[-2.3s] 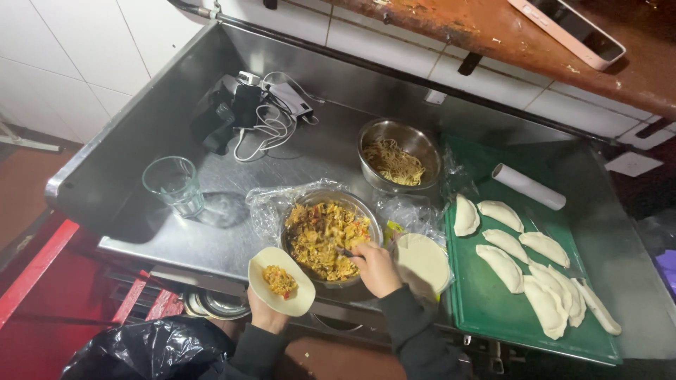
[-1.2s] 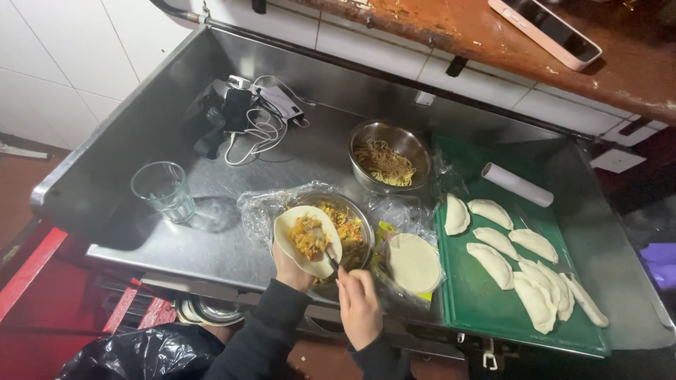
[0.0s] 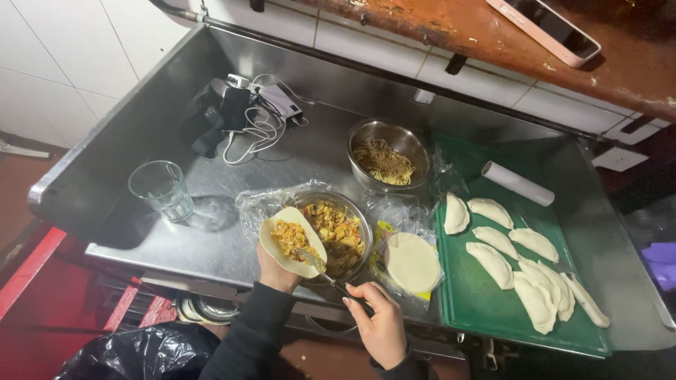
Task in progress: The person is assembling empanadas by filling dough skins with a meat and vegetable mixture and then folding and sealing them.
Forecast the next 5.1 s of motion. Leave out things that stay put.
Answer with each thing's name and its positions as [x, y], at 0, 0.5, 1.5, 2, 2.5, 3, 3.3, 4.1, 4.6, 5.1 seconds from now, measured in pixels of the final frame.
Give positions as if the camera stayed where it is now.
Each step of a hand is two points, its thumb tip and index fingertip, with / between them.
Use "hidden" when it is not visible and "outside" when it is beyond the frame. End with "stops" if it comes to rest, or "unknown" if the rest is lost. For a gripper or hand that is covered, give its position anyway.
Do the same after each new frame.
empanada dough skin with filling: [293, 243] [293, 252] [271, 287] [257, 289] [290, 252] [298, 256] [290, 256] [275, 255] [231, 279] [224, 294]
black-handled metal fork: [328, 279] [323, 273] [336, 267] [327, 260] [322, 268] [318, 285] [315, 292] [304, 290] [318, 259] [350, 271]
left hand: [271, 227]/[293, 215] [255, 235]/[289, 220] [238, 265]/[266, 257] [222, 273]/[250, 260] [260, 239]/[280, 226] [262, 236]/[290, 225] [258, 237]/[285, 223] [236, 241]/[266, 226] [191, 274]/[219, 256] [184, 287]/[210, 269]
right hand: [348, 301]/[353, 295] [336, 298]/[338, 290] [344, 269]/[345, 272] [339, 264]/[337, 266] [333, 283]/[333, 272] [330, 306]/[330, 298] [331, 316]/[328, 304] [332, 316]/[331, 303] [332, 284]/[332, 266] [363, 283]/[358, 267]

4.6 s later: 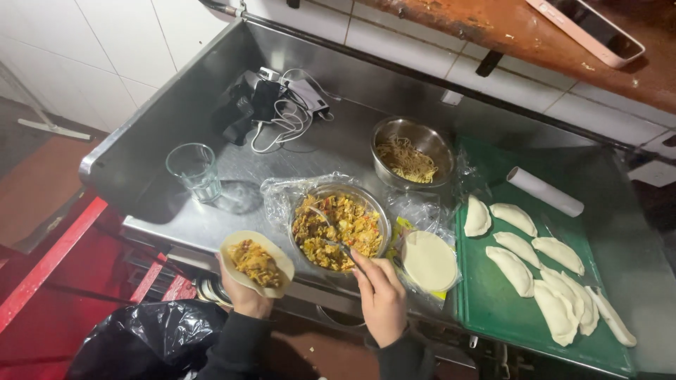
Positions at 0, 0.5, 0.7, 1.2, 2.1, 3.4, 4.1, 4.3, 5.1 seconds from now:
empanada dough skin with filling: [257, 264] [249, 278] [264, 278] [284, 285] [275, 256] [317, 248] [315, 252] [315, 253] [310, 250]
black-handled metal fork: [343, 248] [372, 264] [354, 272] [362, 257] [359, 249] [349, 269] [350, 283] [348, 283] [352, 275]
left hand: [221, 255]/[248, 241] [213, 268]/[237, 253] [231, 266]/[256, 254] [255, 266]/[278, 257] [240, 242]/[265, 230] [281, 232]/[310, 219] stops
right hand: [355, 274]/[356, 256] [384, 277]/[380, 262] [366, 281]/[364, 271] [370, 263]/[370, 255] [381, 259]/[369, 253] [369, 308]/[364, 282] [376, 309]/[370, 289] [367, 308]/[360, 288] [374, 308]/[370, 286]

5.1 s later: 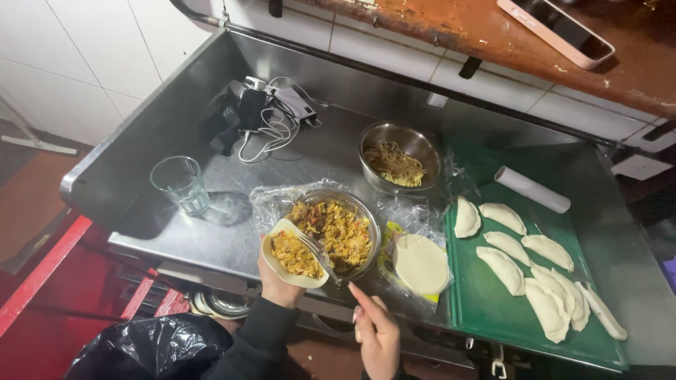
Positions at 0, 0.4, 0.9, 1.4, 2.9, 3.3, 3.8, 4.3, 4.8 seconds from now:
empanada dough skin with filling: [295, 255] [303, 264] [307, 267] [291, 265] [248, 272] [250, 267] [266, 259] [278, 261] [280, 264]
black-handled metal fork: [337, 280] [338, 288] [323, 279] [338, 266] [333, 259] [341, 265] [307, 292] [306, 290] [299, 297]
left hand: [264, 236]/[293, 226] [273, 237]/[307, 230] [267, 246]/[301, 236] [250, 249]/[284, 237] [207, 271]/[236, 250] [209, 266]/[237, 245] [230, 255]/[257, 236] [242, 249]/[273, 234] [242, 245]/[276, 236]
right hand: [359, 312]/[355, 290] [363, 307]/[350, 295] [345, 309]/[338, 288] [355, 307]/[353, 287] [350, 261]/[345, 258] [363, 272]/[355, 266] [329, 318]/[326, 298] [328, 320]/[328, 304] [321, 322]/[318, 306]

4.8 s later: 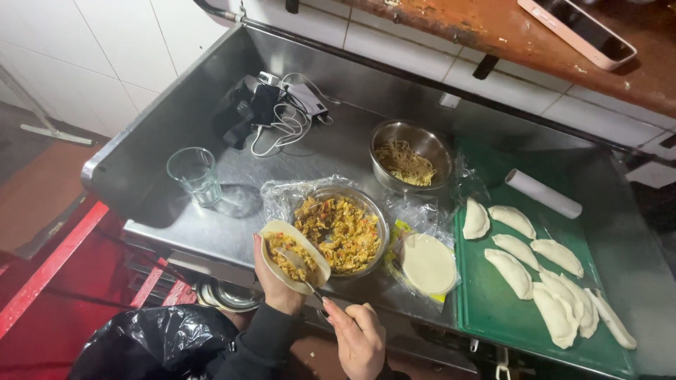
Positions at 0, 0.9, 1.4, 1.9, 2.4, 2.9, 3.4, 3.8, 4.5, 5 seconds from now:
empanada dough skin with filling: [293, 256] [291, 266] [289, 267] [295, 264] [303, 258] [303, 263] [307, 261] [311, 262] [333, 267] [338, 277]
black-handled metal fork: [313, 289] [344, 251] stops
left hand: [256, 237]/[289, 229] [253, 239]/[286, 244] [254, 242]/[286, 248] [256, 242]/[295, 247] [266, 242]/[301, 247] [256, 242]/[299, 246] [263, 243]/[307, 251] [264, 251]/[315, 257] [332, 276]/[331, 253] [335, 275]/[334, 264]
right hand: [332, 316]/[330, 299] [327, 291]/[330, 266] [328, 287]/[328, 280] [332, 282]/[333, 277] [331, 283]/[337, 267] [333, 282]/[335, 278] [335, 283]/[336, 278] [331, 280]/[337, 277] [346, 273]/[351, 270] [349, 277]/[354, 274]

